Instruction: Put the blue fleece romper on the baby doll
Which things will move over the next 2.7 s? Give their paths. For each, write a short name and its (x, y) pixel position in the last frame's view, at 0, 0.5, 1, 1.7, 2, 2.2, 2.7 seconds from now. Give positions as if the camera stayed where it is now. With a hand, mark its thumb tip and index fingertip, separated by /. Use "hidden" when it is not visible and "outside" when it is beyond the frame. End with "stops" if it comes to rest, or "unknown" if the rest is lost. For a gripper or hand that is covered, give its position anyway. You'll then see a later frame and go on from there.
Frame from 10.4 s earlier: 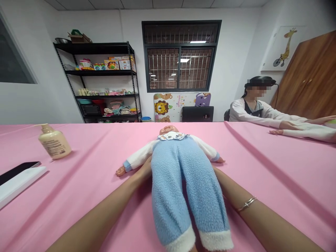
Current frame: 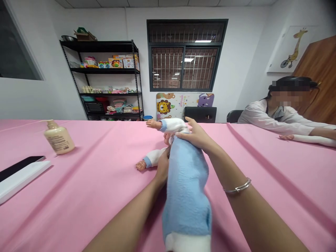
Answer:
baby doll in blue fleece romper: (185, 162) (191, 168) (174, 164) stops
right hand: (177, 135)/(183, 117) (186, 143)/(192, 131) (200, 140)/(204, 140) (194, 152)/(193, 148) (193, 156)/(191, 153) (193, 157)/(191, 156) (191, 159)/(189, 158)

